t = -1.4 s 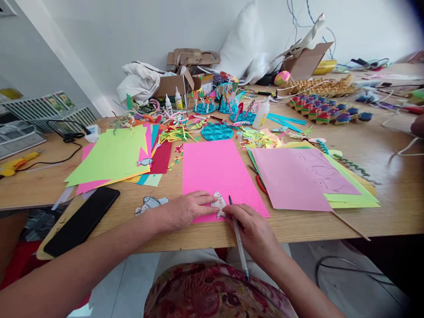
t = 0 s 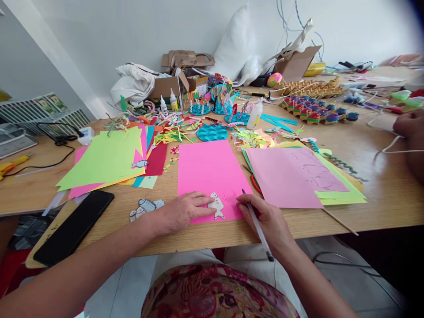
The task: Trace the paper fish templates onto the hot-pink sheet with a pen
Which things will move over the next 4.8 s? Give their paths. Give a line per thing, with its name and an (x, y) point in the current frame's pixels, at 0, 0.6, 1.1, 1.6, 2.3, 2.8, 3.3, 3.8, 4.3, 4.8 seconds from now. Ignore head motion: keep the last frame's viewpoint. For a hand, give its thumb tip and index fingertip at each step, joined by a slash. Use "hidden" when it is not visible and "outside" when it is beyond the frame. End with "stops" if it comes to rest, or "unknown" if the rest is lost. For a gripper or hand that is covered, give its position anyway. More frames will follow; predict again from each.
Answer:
clear ballpoint pen with black ends: (257, 224) (259, 224) (262, 217) (247, 215) (245, 218) (248, 224) (249, 227) (251, 226) (252, 220) (252, 220)
left hand: (202, 212)/(217, 213) (202, 214)/(216, 213) (214, 205)/(218, 214) (216, 206)/(218, 212) (216, 208)/(217, 212) (217, 209)/(217, 213) (220, 214)/(218, 212) stops
right hand: (242, 204)/(236, 201) (242, 205)/(236, 202) (232, 209)/(230, 214) (224, 212)/(222, 216) (223, 213)/(222, 218) (223, 219)/(220, 222) (223, 222)/(221, 227) (223, 221)/(223, 227) (227, 218)/(226, 223) (227, 218)/(226, 222)

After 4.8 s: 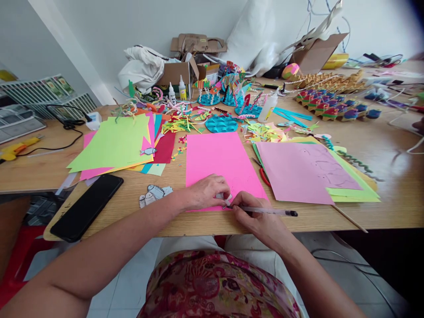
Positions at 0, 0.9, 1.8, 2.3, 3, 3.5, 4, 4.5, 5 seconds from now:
clear ballpoint pen with black ends: (262, 210) (266, 212) (266, 210) (258, 202) (264, 200) (264, 199) (264, 197) (258, 192) (248, 184)
left hand: (227, 206)/(226, 202) (230, 205)/(226, 201) (228, 205)/(226, 201) (230, 205)/(226, 200) (228, 205)/(228, 199) (227, 205)/(229, 198) (227, 203)/(228, 199) (216, 197)/(232, 201) (216, 199)/(231, 201)
right hand: (236, 207)/(234, 211) (240, 208)/(239, 213) (241, 206)/(241, 211) (236, 200)/(236, 204) (240, 197)/(239, 201) (241, 196)/(240, 201) (240, 195)/(240, 200) (237, 191)/(237, 195) (231, 185)/(232, 188)

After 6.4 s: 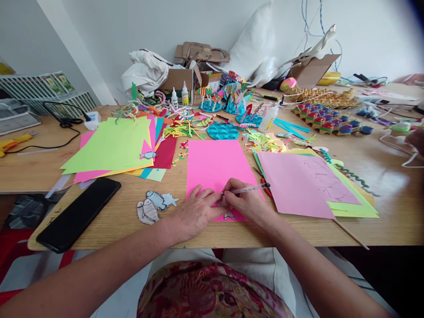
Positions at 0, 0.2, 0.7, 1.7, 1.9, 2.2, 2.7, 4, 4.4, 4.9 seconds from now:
clear ballpoint pen with black ends: (244, 189) (244, 190) (246, 189) (260, 197) (256, 201) (278, 204) (250, 206) (250, 209) (302, 226) (300, 230)
left hand: (216, 213)/(229, 211) (215, 212)/(225, 210) (212, 210)/(223, 208) (213, 212)/(228, 208) (215, 210)/(231, 209) (224, 206)/(231, 213) (215, 194)/(222, 207) (216, 193)/(221, 209) (215, 196)/(228, 204) (220, 204)/(226, 200)
right hand: (227, 195)/(227, 196) (227, 196)/(226, 197) (228, 192)/(228, 194) (232, 194)/(231, 196) (233, 194)/(231, 196) (243, 197)/(241, 199) (226, 204)/(225, 206) (229, 209)/(225, 212) (258, 210)/(255, 212) (261, 215)/(257, 219)

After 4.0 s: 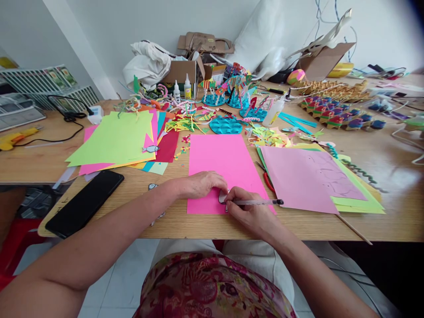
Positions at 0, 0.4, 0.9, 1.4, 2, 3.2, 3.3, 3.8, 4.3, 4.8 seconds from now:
clear ballpoint pen with black ends: (252, 202) (304, 219) (302, 224) (302, 224) (301, 224) (297, 224) (298, 223) (269, 215) (261, 217) (259, 216)
white paper fish template: (223, 198) (228, 201) (230, 200) (217, 183) (148, 205) (149, 193) stops
pale blue-grey paper fish template: (170, 192) (170, 192) (170, 192) (170, 192) (170, 192) (169, 189) (171, 187) (200, 207) (205, 210) (204, 210)
left hand: (217, 187)/(222, 202) (217, 189)/(229, 198) (221, 198)/(228, 194) (209, 178)/(213, 181) (149, 194)/(159, 198) (167, 194)/(171, 190) (167, 192)/(174, 189) (191, 208)/(203, 208) (197, 210)/(210, 211) (196, 209)/(210, 210)
right hand: (230, 202)/(226, 205) (259, 203)/(256, 205) (263, 209)/(259, 212) (262, 210)/(259, 213) (258, 211)/(256, 213) (260, 210)/(256, 214) (260, 210)/(257, 214) (239, 207)/(236, 211) (234, 208)/(229, 210) (232, 208)/(227, 210)

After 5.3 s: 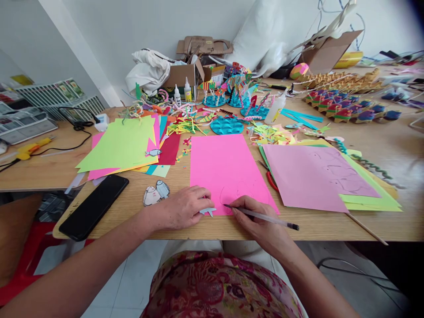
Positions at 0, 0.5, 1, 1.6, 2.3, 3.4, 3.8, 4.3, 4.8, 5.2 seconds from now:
clear ballpoint pen with black ends: (261, 216) (262, 217) (264, 217) (271, 215) stops
pale blue-grey paper fish template: (207, 210) (207, 210) (206, 210) (200, 196) (205, 204) (211, 200) (210, 197) (208, 201) stops
left hand: (198, 210)/(212, 210) (199, 211)/(213, 210) (199, 210)/(213, 210) (205, 204)/(208, 196) (206, 208)/(212, 201) (206, 202)/(212, 198) (206, 191)/(211, 197) (203, 199)/(212, 205) (206, 203)/(214, 204) (204, 200)/(214, 197)
right hand: (233, 208)/(229, 210) (234, 208)/(230, 211) (236, 208)/(233, 212) (241, 206)/(238, 210) (239, 208)/(236, 211) stops

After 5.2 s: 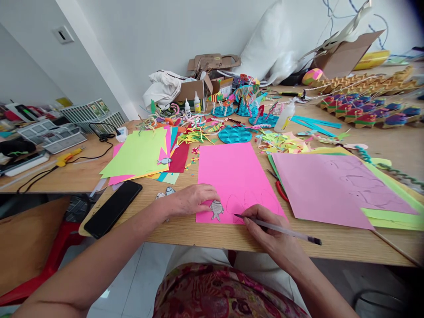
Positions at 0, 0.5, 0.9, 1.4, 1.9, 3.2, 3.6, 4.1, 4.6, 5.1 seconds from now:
clear ballpoint pen with black ends: (277, 228) (277, 228) (277, 228) (277, 228) (277, 228) (277, 228) (277, 229) (276, 228) (309, 245) (335, 263)
left hand: (210, 208)/(220, 205) (213, 219)/(220, 204) (214, 216)/(220, 203) (215, 214)/(221, 202) (215, 214)/(221, 201) (214, 218)/(220, 206) stops
right hand: (245, 218)/(243, 222) (244, 217)/(243, 222) (245, 218)/(243, 223) (245, 218)/(243, 223) (245, 218)/(243, 223) (245, 217)/(243, 222) (245, 218)/(243, 223) (246, 218)/(243, 222) (260, 224)/(258, 227) (277, 230)/(272, 230)

